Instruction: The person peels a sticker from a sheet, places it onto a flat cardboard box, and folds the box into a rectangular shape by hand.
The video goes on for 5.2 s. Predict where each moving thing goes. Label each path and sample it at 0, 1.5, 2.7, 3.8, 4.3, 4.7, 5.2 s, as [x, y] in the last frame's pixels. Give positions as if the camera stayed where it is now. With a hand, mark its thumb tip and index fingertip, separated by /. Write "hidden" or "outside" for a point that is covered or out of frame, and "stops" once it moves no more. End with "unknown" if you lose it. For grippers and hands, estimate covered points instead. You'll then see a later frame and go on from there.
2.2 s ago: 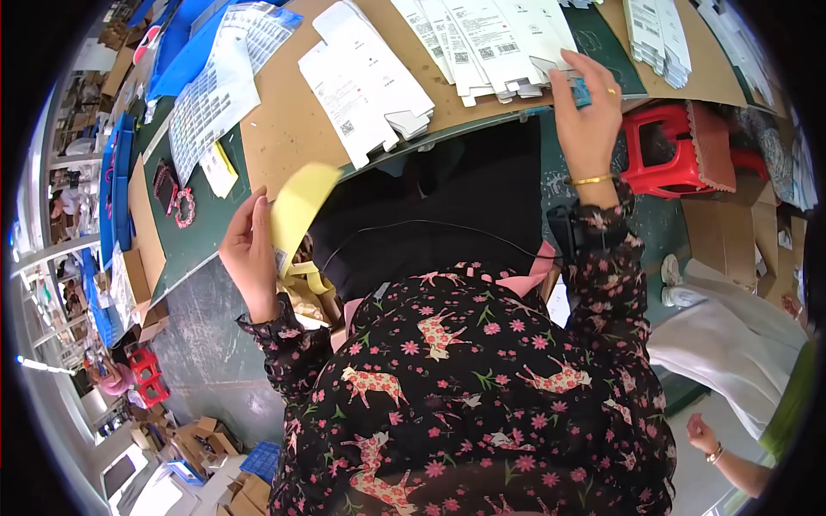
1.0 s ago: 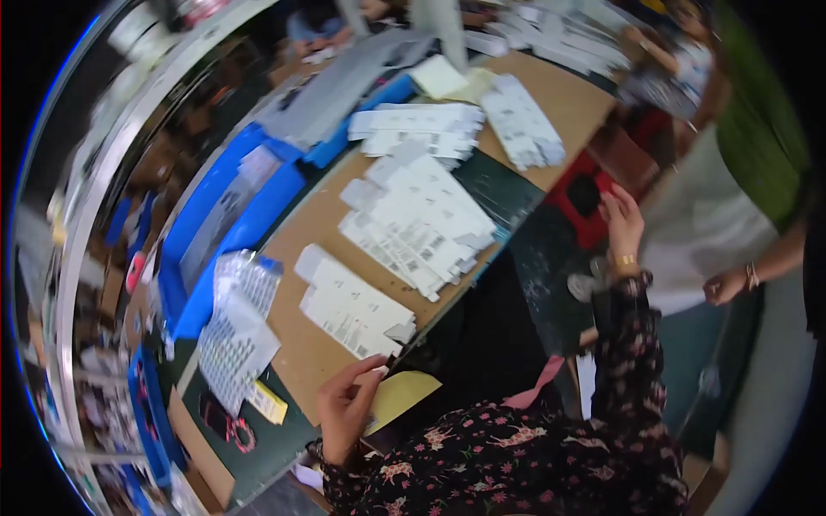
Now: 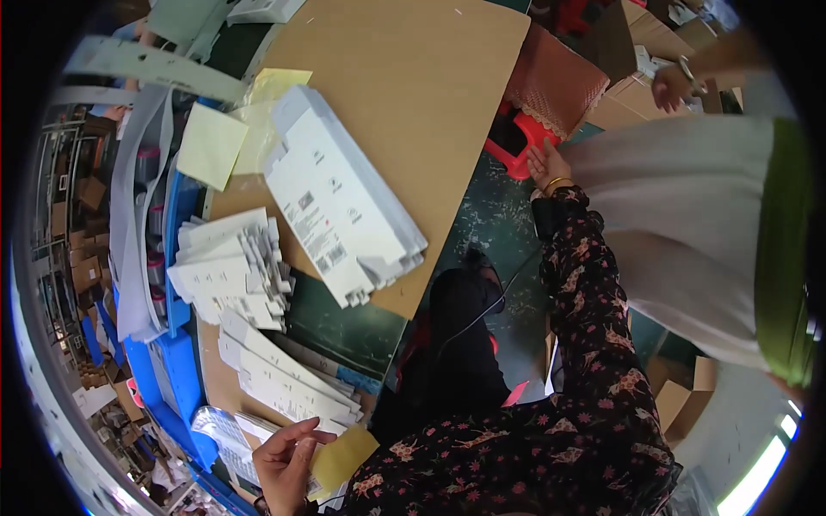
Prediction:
yellow barcode sticker strip: [342, 458] [328, 437] [378, 336] [561, 150] [526, 154] [494, 151] [521, 100]
red plastic stool with brown cushion: [542, 106] [562, 187] hidden hidden hidden hidden hidden
white folding carton: [338, 196] [338, 196] [338, 196] [338, 196] [338, 196] [338, 196] [320, 209]
left hand: [306, 435]/[310, 420] [263, 388]/[271, 353] [311, 365]/[318, 348] [537, 168]/[515, 151] [520, 189]/[492, 173] [477, 214]/[453, 204] [329, 251]/[304, 261]
right hand: [543, 134]/[537, 141] [593, 200]/[599, 202] [469, 106]/[466, 81] [560, 116]/[518, 110] [514, 104]/[475, 95] [474, 97]/[435, 98] [520, 84]/[494, 89]

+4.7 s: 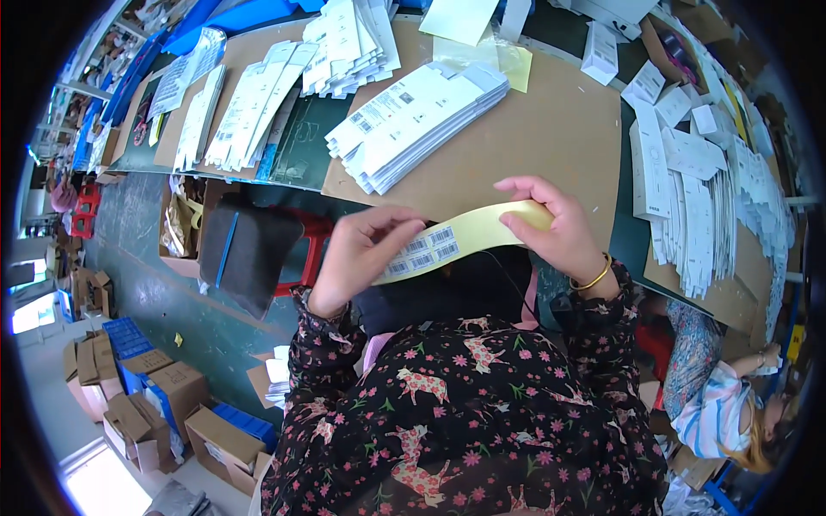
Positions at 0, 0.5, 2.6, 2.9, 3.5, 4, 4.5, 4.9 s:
yellow barcode sticker strip: [465, 235] [546, 259] [421, 177] [457, 173] [348, 164] [294, 113] [212, 70] [213, 87]
stack of flat white boxes: [419, 125] [416, 121] [465, 132] [474, 136] [483, 153] stops
white folding carton: [412, 114] [412, 111] [463, 126] [472, 130] [482, 150] stops
left hand: [412, 227]/[419, 209] [374, 123]/[365, 104] [401, 207]/[410, 203] [449, 191]/[454, 190] [356, 180]/[366, 175] [289, 116]/[291, 88] [215, 75]/[214, 67] [236, 103]/[227, 99]
right hand: [507, 216]/[502, 185] [528, 255]/[521, 234] [524, 173]/[524, 151] [499, 169]/[513, 135] [552, 188]/[569, 161] [549, 198]/[564, 174] [547, 200]/[556, 182] [547, 202]/[553, 188]

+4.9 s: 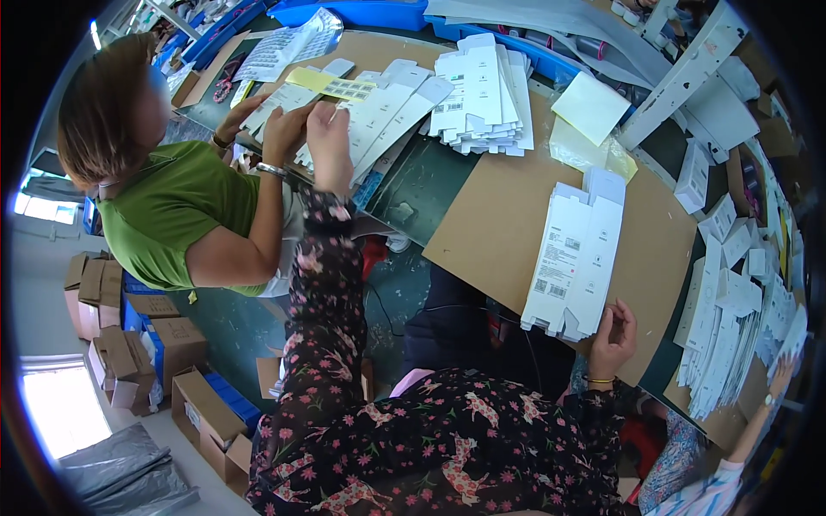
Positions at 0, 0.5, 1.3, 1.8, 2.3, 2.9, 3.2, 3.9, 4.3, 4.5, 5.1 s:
yellow barcode sticker strip: [330, 85] [252, 271] stops
stack of flat white boxes: [577, 258] [577, 258] [574, 258] [572, 259] [573, 255] [573, 255] [573, 255] [571, 255] [589, 265] [608, 285] [615, 301]
white folding carton: [577, 254] [577, 254] [575, 251] [572, 257] [574, 254] [560, 254] [565, 266] [564, 258] [587, 264] [606, 283] [640, 298]
left hand: [347, 110]/[336, 101] [491, 234]/[488, 206] [546, 304]/[540, 262] [554, 328]/[546, 277] [459, 230]/[443, 198] [364, 149]/[346, 138] [372, 149]/[357, 137] [530, 282]/[524, 236] [549, 281]/[541, 237] [574, 308]/[568, 262] [566, 356]/[584, 306]
right hand: [608, 312]/[618, 301] [608, 313]/[616, 302] [594, 302]/[603, 286] [599, 307]/[614, 291] [601, 317]/[615, 295] [590, 317]/[608, 299] [590, 321]/[608, 303] [580, 315]/[600, 295] [582, 322]/[611, 300] [606, 337]/[627, 317] [633, 362]/[652, 346]

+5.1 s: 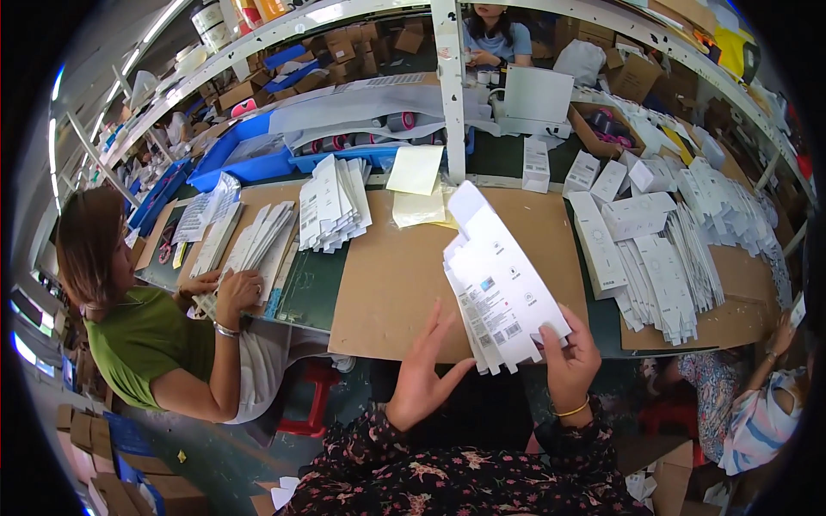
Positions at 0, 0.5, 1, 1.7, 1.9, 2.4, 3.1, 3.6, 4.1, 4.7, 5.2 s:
white folding carton: [505, 279] [399, 398] [384, 417] [360, 377] [360, 374] [361, 382] [383, 379] [398, 390] [388, 404] [384, 405] [362, 377]
left hand: [470, 366]/[451, 314] [431, 435]/[417, 357] [414, 436]/[390, 379] [364, 384]/[340, 357] [358, 380]/[340, 358] [352, 384]/[343, 356] [396, 385]/[388, 351] [419, 419]/[398, 378] [416, 431]/[399, 371] [422, 426]/[399, 367] [413, 412]/[420, 379]
right hand: [537, 334]/[550, 310] [448, 387]/[437, 362] [426, 392]/[411, 376] [381, 401]/[375, 347] [380, 400]/[374, 345] [387, 405]/[376, 355] [413, 369]/[414, 365] [410, 371]/[400, 362] [415, 405]/[412, 389] [411, 400]/[416, 382] [418, 411]/[422, 368]

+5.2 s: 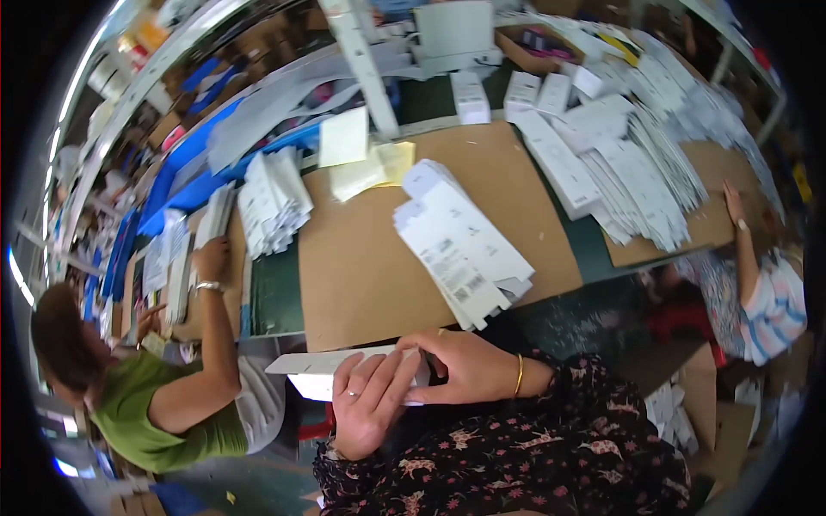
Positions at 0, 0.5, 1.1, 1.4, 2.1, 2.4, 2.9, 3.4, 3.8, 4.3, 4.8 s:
white folding carton: [348, 372] [573, 155] hidden hidden hidden hidden hidden hidden hidden hidden hidden
white folding carton: [462, 245] [462, 245] [462, 245] [457, 246] [409, 348] [422, 376] [383, 338] [371, 364] [387, 369] [406, 366] [404, 379]
left hand: [412, 392]/[407, 358] [402, 349]/[402, 330] [434, 328]/[431, 298] [459, 329]/[460, 295] [447, 385]/[419, 311] [447, 405]/[414, 339] [405, 365]/[351, 330] [355, 370]/[346, 340] [373, 374]/[369, 342] [444, 395]/[410, 346] [433, 397]/[396, 359]
right hand: [416, 391]/[407, 344] [596, 222]/[604, 199] [533, 261]/[541, 237] [516, 278]/[527, 249] [475, 328]/[466, 300] [464, 351]/[446, 326] [402, 378]/[391, 325] [396, 390]/[378, 343] [407, 361]/[396, 353] [423, 337]/[411, 327] [429, 372]/[408, 353]

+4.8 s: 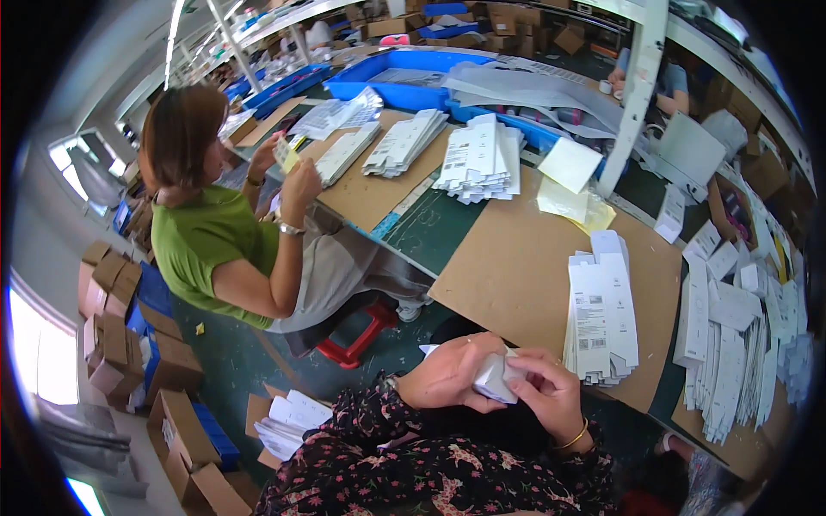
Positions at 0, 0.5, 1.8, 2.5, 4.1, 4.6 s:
white folding carton: [488, 374] [479, 381] [474, 377] [501, 330] hidden hidden
left hand: [495, 405]/[502, 354] [483, 416]/[507, 356] [494, 413]/[518, 347] [510, 391]/[534, 362] [552, 381]/[577, 341] [546, 383]/[572, 337]
right hand: [511, 383]/[510, 357] [490, 395]/[497, 372] [495, 386]/[506, 367] [532, 388]/[559, 354] [632, 362]/[645, 346] [647, 361]/[658, 349]

